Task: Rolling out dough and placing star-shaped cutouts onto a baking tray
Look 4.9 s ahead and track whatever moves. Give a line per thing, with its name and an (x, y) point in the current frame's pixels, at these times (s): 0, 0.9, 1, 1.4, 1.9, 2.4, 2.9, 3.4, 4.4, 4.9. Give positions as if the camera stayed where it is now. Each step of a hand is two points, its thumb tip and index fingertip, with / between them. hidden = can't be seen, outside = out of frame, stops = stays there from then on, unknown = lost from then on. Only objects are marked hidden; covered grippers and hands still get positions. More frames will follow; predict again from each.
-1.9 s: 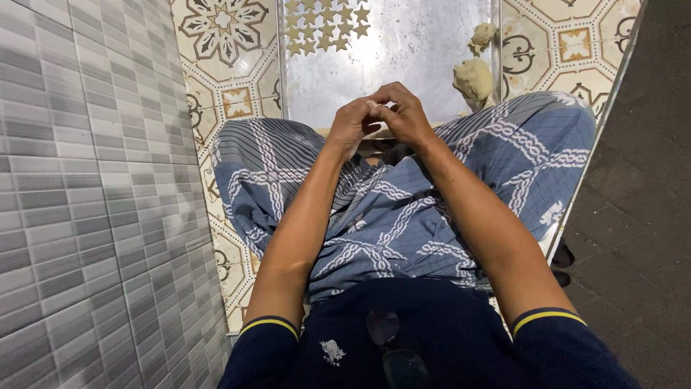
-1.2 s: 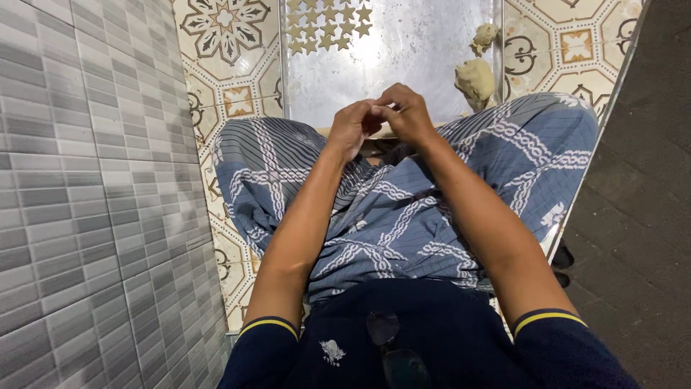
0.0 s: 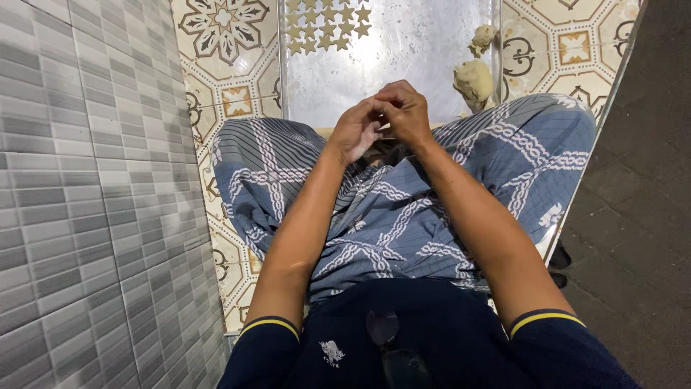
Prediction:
left hand: (376, 97)/(385, 98) (373, 95)/(386, 98) (364, 92)/(376, 98) (374, 101)/(376, 112) (369, 91)/(379, 104) (372, 97)/(382, 106) (370, 101)/(380, 101) (367, 96)/(380, 98) (370, 95)/(381, 109) (374, 96)/(382, 109)

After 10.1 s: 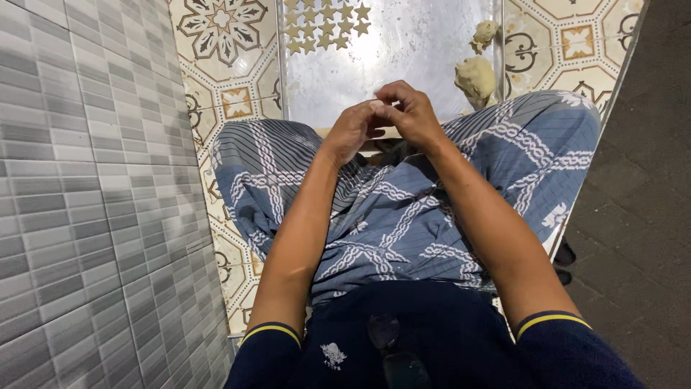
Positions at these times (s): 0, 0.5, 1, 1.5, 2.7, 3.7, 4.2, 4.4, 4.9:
left hand: (374, 104)/(385, 106) (371, 96)/(386, 109) (375, 99)/(383, 113) (376, 98)/(385, 110) (372, 94)/(387, 113) (372, 98)/(386, 106) (374, 97)/(384, 109) (367, 95)/(380, 105) (352, 89)/(349, 85)

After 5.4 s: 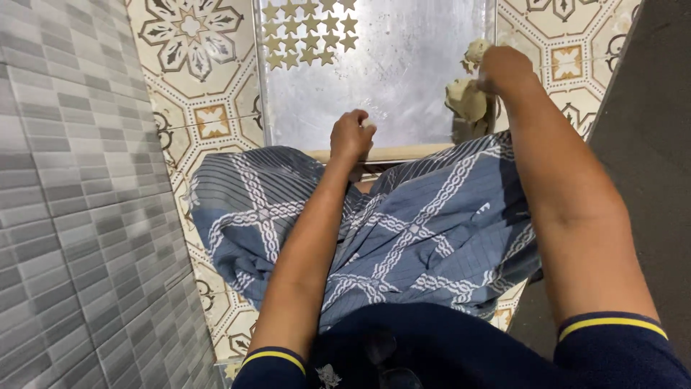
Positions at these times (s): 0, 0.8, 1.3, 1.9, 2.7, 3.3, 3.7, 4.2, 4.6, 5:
wooden rolling pin: (378, 153) (378, 153) (377, 153) (381, 135) (360, 130) stops
small piece of dough: (368, 124) (366, 126) (363, 132) (357, 133) stops
left hand: (370, 129)/(365, 118) (365, 133)/(367, 123) (364, 131)/(365, 118) (335, 121)/(333, 113) (348, 120)/(338, 121) (340, 109)/(333, 113) (338, 105)/(333, 99) (348, 111)/(340, 113) (351, 148)/(345, 133) (346, 144)/(350, 131)
right hand: (482, 86)/(496, 77) (485, 78)/(489, 67) (382, 159)/(389, 149) (384, 147)/(385, 128) (381, 140)/(384, 122) (373, 127)/(377, 109) (379, 109)/(387, 88) (384, 108)/(389, 93) (388, 144)/(394, 129) (380, 134)/(385, 120)

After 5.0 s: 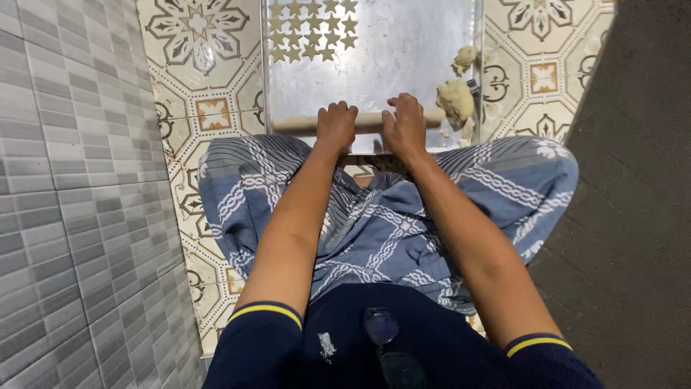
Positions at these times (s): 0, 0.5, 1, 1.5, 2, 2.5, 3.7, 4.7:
wooden rolling pin: (358, 121) (360, 106) (361, 97) (359, 107) (358, 114) (360, 101) (367, 124) (368, 126)
small piece of dough: (362, 111) (362, 111) (362, 111) (362, 111) (362, 111) (362, 111) (362, 111) (374, 94)
left hand: (348, 125)/(352, 114) (357, 113)/(353, 87) (354, 72)/(344, 55) (353, 90)/(340, 73) (353, 108)/(334, 93) (355, 82)/(339, 59) (356, 122)/(337, 101) (372, 99)/(375, 88)
right hand: (383, 114)/(388, 101) (375, 93)/(384, 82) (374, 73)/(385, 48) (375, 91)/(387, 72) (371, 107)/(383, 95) (376, 82)/(390, 64) (375, 119)/(389, 104) (378, 132)/(382, 118)

